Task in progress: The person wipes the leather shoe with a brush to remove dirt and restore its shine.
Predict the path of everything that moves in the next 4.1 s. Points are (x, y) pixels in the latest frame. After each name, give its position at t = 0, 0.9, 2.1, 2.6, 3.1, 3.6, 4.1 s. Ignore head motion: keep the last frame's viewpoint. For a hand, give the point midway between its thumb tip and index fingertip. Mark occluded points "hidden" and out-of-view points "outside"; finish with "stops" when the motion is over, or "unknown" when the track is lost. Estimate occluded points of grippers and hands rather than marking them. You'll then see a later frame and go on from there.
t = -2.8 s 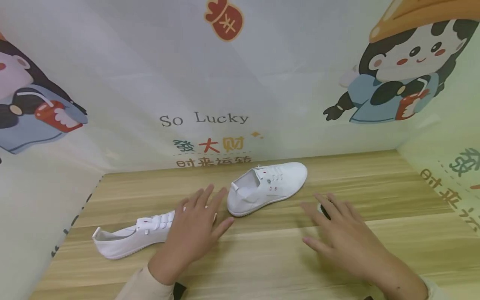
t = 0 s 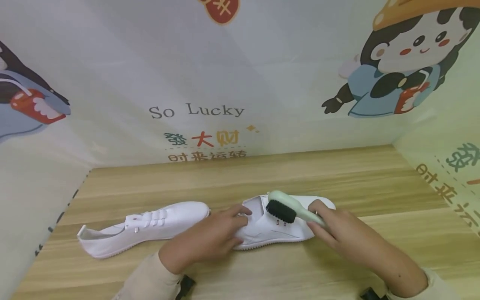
white leather shoe: (277, 228) (279, 233) (278, 229) (277, 229) (280, 211) (268, 225) (266, 224)
pale green shoe brush: (295, 209) (286, 216) (281, 218) (290, 217) (279, 222) (293, 217) (291, 213)
left hand: (238, 230) (238, 220) (241, 226) (237, 226) stops
right hand: (297, 215) (284, 215) (277, 218) (284, 217) (276, 222) (291, 216) (289, 212)

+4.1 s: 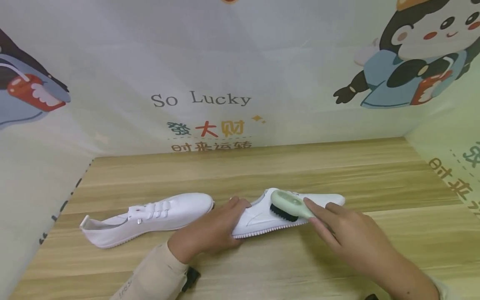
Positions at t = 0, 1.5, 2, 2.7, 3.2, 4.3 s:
pale green shoe brush: (299, 208) (313, 206) (298, 214) (308, 213) (301, 213) (300, 217)
right hand: (296, 208) (308, 205) (293, 212) (304, 212) (298, 213) (296, 213)

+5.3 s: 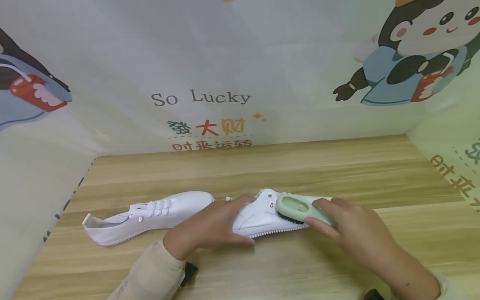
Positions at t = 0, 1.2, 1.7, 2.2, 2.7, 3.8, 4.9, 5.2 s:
white leather shoe: (274, 217) (273, 223) (275, 224) (277, 208) (276, 209) (276, 230) (268, 223) (271, 221)
pale green shoe brush: (305, 211) (293, 211) (286, 214) (263, 219) (260, 221) (272, 219) (296, 215) (304, 213)
left hand: (249, 214) (242, 217) (235, 217) stops
right hand: (298, 209) (296, 211) (288, 212) (266, 215) (264, 218) (276, 217) (301, 213) (305, 211)

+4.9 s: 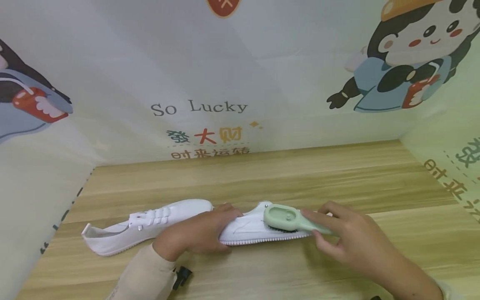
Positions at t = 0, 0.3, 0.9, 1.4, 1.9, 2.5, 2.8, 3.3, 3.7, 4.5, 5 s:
pale green shoe brush: (294, 220) (302, 219) (306, 216) (311, 215) (302, 217) (302, 217) (311, 215) (308, 215) (312, 216) (316, 214) (310, 215)
right hand: (298, 218) (303, 216) (301, 213) (307, 212) (299, 214) (300, 215) (307, 213) (305, 213) (308, 212) (314, 213) (305, 211)

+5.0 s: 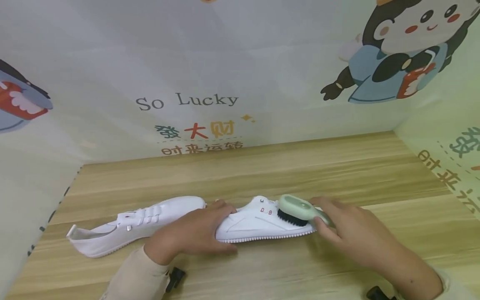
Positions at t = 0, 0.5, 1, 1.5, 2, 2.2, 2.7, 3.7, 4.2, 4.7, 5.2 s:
white leather shoe: (268, 222) (268, 222) (266, 222) (263, 211) (263, 212) (263, 214) (264, 219) stops
pale green shoe brush: (305, 211) (312, 211) (310, 209) (316, 200) (317, 199) (312, 203) (309, 207) (314, 216) (312, 215) (316, 211) (312, 218)
left hand: (233, 227) (234, 224) (230, 229) (224, 225) (222, 229) (223, 232) (224, 234) (224, 222) (225, 225) stops
right hand: (300, 207) (308, 208) (306, 208) (311, 201) (311, 200) (307, 205) (302, 209) (312, 224) (302, 212) (306, 210) (302, 217)

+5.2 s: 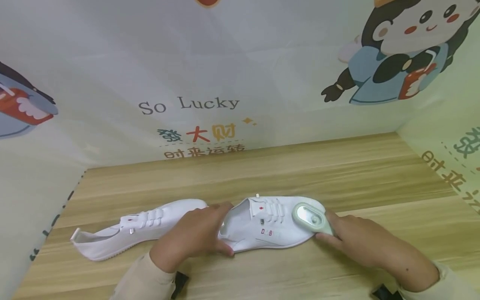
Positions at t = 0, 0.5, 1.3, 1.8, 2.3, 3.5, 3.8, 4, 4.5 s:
pale green shoe brush: (314, 220) (320, 215) (327, 203) (324, 205) (314, 216) (326, 205) (327, 204) (320, 212) (319, 216)
right hand: (305, 219) (309, 216) (320, 207) (317, 210) (305, 216) (318, 212) (317, 210) (309, 215) (306, 217)

